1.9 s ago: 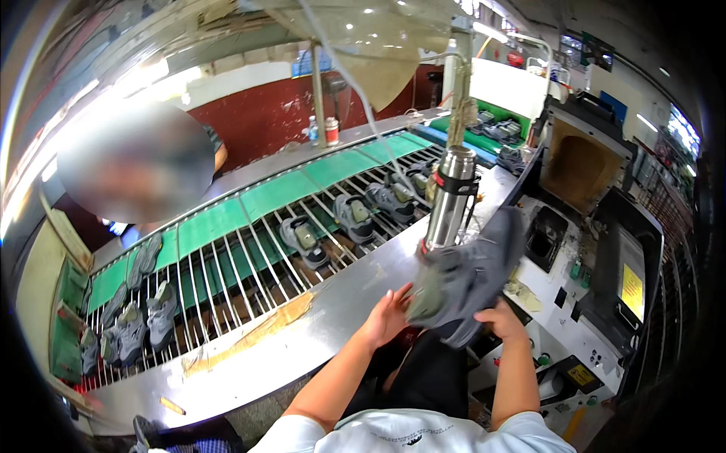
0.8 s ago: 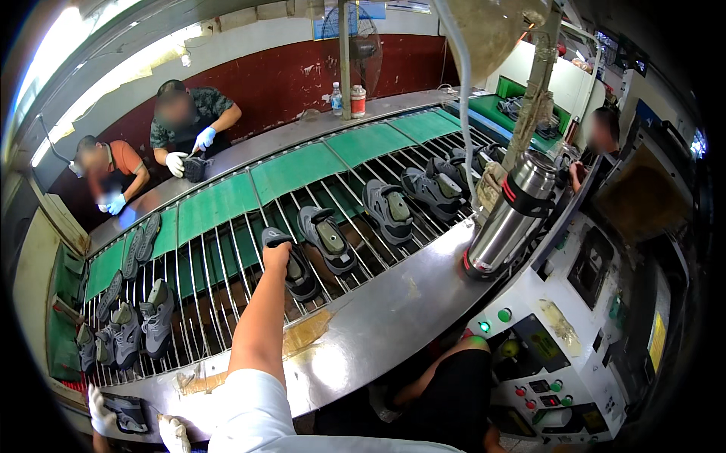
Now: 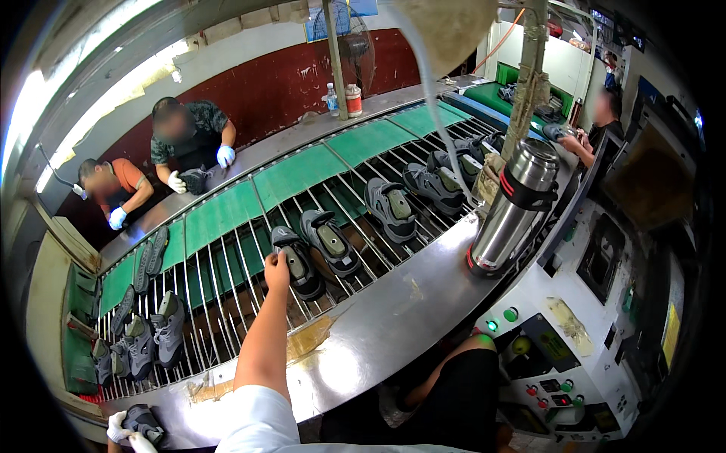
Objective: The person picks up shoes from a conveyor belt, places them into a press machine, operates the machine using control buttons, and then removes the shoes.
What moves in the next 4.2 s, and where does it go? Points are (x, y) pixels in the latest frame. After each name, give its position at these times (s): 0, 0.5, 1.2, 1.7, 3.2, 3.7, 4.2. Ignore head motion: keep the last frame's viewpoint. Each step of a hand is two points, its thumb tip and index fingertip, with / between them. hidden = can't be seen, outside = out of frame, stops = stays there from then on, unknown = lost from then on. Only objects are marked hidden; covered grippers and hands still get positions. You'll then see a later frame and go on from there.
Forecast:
gray sneaker on a green last: (194, 181) (194, 181) (194, 181) (194, 181) (234, 278) (423, 342) (611, 305)
left hand: (282, 253)/(276, 254) (234, 373)/(216, 374) (238, 379)/(226, 380) (244, 376)/(230, 374) (223, 289)/(233, 286) (382, 370)/(426, 348) (382, 362)/(381, 363)
right hand: (498, 427)/(501, 423) (491, 426)/(492, 423) (497, 392)/(498, 389) (500, 382)/(501, 378) (514, 396)/(517, 393) (487, 366)/(488, 340) (616, 326)/(623, 300)

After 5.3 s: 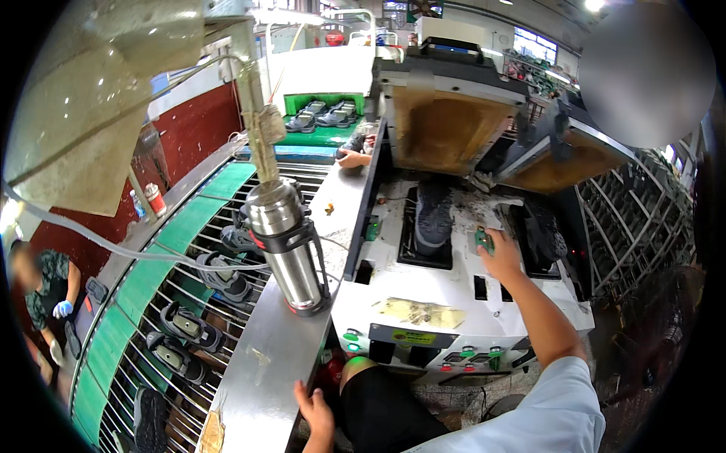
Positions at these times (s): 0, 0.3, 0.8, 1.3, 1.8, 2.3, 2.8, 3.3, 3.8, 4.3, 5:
gray sneaker on a green last: (543, 234) (545, 227) (544, 227) (578, 259) (238, 437) outside outside (148, 417) (161, 390) (171, 383) (171, 383)
gray sneaker on a green last: (150, 420) (150, 420) (150, 420) (150, 420) (150, 420) (150, 420) (153, 418) (397, 368) (600, 267) (543, 227) (546, 231)
left hand: (316, 393)/(301, 383) (370, 348)/(352, 336) (255, 438)/(259, 438) (305, 425)/(303, 422) outside/(239, 444) outside unknown
right hand: (481, 248)/(489, 231) (544, 243)/(556, 224) (543, 226)/(558, 210) (579, 263)/(575, 265) (296, 441)/(272, 422) (174, 423)/(144, 406) (170, 420)/(142, 406) (455, 375)/(443, 328) (617, 266)/(623, 249) (538, 212)/(549, 207) (558, 271)/(563, 261)

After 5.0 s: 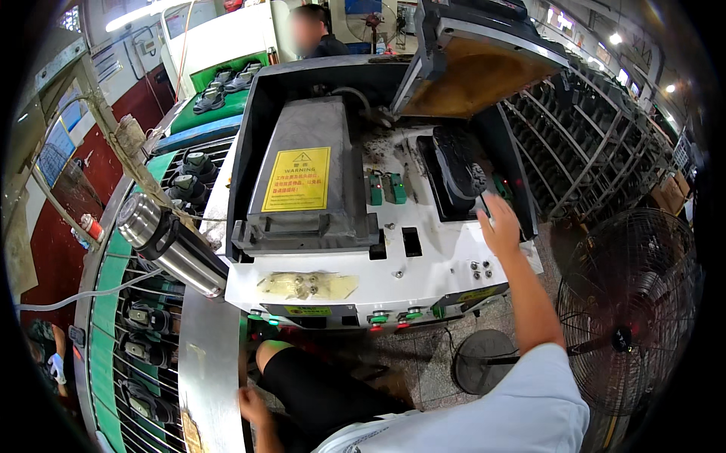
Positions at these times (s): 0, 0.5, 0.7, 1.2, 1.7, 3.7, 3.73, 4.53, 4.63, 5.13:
gray sneaker on a green last: hidden hidden hidden hidden hidden hidden hidden (304, 175) (310, 171) (315, 156)
gray sneaker on a green last: hidden hidden hidden hidden hidden outside outside (210, 421) (211, 410) (212, 406)
left hand: (250, 390)/(251, 390) (414, 323)/(417, 320) (377, 345)/(379, 342) (203, 452)/(202, 444) outside outside outside (214, 416)/(182, 400) (214, 405)/(182, 391) (209, 391)/(179, 385)
right hand: (483, 211)/(489, 199) (530, 281)/(519, 289) (472, 338)/(472, 341) (348, 351)/(340, 343) (357, 266)/(361, 267) (258, 416)/(253, 414) (264, 413)/(259, 411) (317, 200)/(325, 173) (310, 169)/(330, 141) (307, 174)/(352, 150)

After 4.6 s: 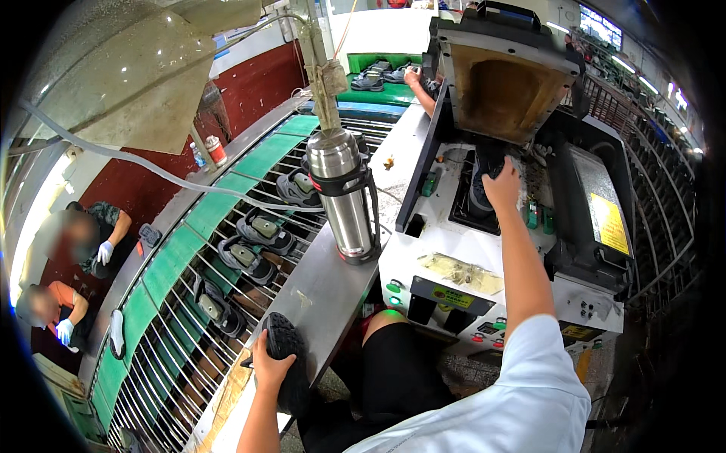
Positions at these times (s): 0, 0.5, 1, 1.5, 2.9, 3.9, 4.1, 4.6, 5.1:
gray sneaker on a green last: (487, 179) (497, 168) (437, 262) (182, 353) (204, 324) stops
gray sneaker on a green last: (287, 362) (290, 359) (275, 365) (275, 365) (479, 246) (480, 183) (483, 179) (483, 179) hidden
left hand: (291, 359)/(263, 333) (295, 343)/(265, 327) (336, 365)/(312, 323) (186, 373)/(180, 365) (271, 370)/(271, 368) (268, 373)/(262, 367) (291, 355)/(280, 350) (360, 320)/(366, 318) (267, 378)/(273, 378)
right hand: (487, 177)/(508, 159) (485, 180)/(524, 173) (437, 302)/(432, 269) (300, 355)/(313, 321) (508, 261)/(495, 231) (479, 188)/(495, 176) (517, 216)/(528, 196) (587, 222)/(599, 206) (586, 219)/(608, 205)

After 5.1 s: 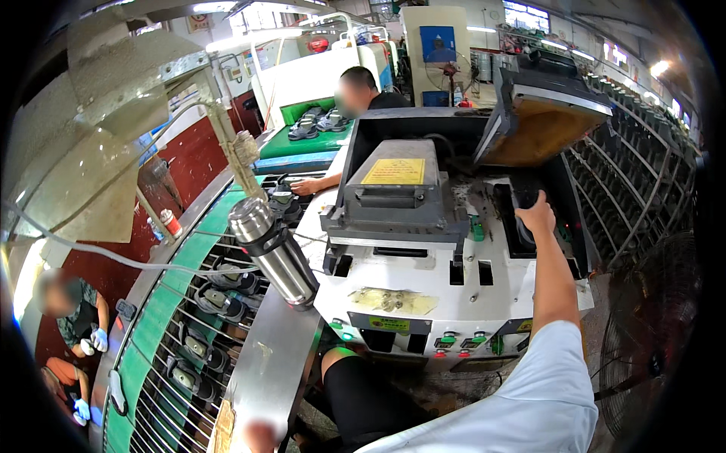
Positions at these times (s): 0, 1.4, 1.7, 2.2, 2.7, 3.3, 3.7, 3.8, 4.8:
gray sneaker on a green last: (525, 206) (193, 433) (179, 405) (179, 396) (183, 388) stops
left hand: (255, 418)/(261, 418) (196, 452)/(195, 444) (190, 409)/(178, 408) (200, 403)/(182, 412) (241, 412)/(230, 409) stops
right hand: (523, 214)/(546, 192) (391, 377)/(389, 379) (451, 382)/(451, 383) (457, 383)/(456, 384) (448, 391)/(451, 392) (445, 394)/(449, 391) (446, 398)/(448, 392) (443, 398)/(443, 391) (443, 399)/(442, 392)

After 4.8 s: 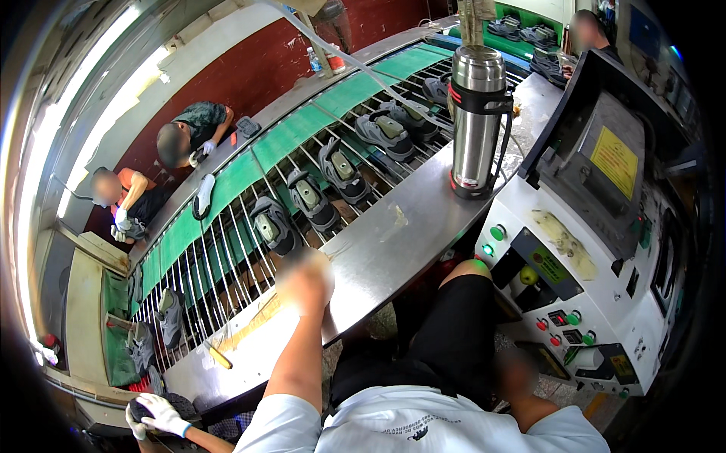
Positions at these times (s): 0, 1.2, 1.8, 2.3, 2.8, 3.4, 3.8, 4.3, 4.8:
gray sneaker on a green last: hidden hidden (609, 157) (617, 157) (592, 217) (244, 286) (256, 249) stops
left hand: (317, 276)/(312, 270) (321, 281)/(317, 277) (314, 322)/(306, 314) (314, 329)/(312, 327) (333, 314)/(325, 302) (230, 314)/(237, 300) (272, 260)/(247, 253) (259, 298)/(263, 294) (253, 336)/(260, 324)
right hand: (503, 369)/(507, 360) (507, 366)/(512, 362) (609, 151)/(633, 146) (609, 152)/(639, 154) (562, 248)/(578, 230) (462, 258)/(462, 242) (532, 251)/(533, 239) (483, 231)/(482, 226) (474, 269)/(470, 257)

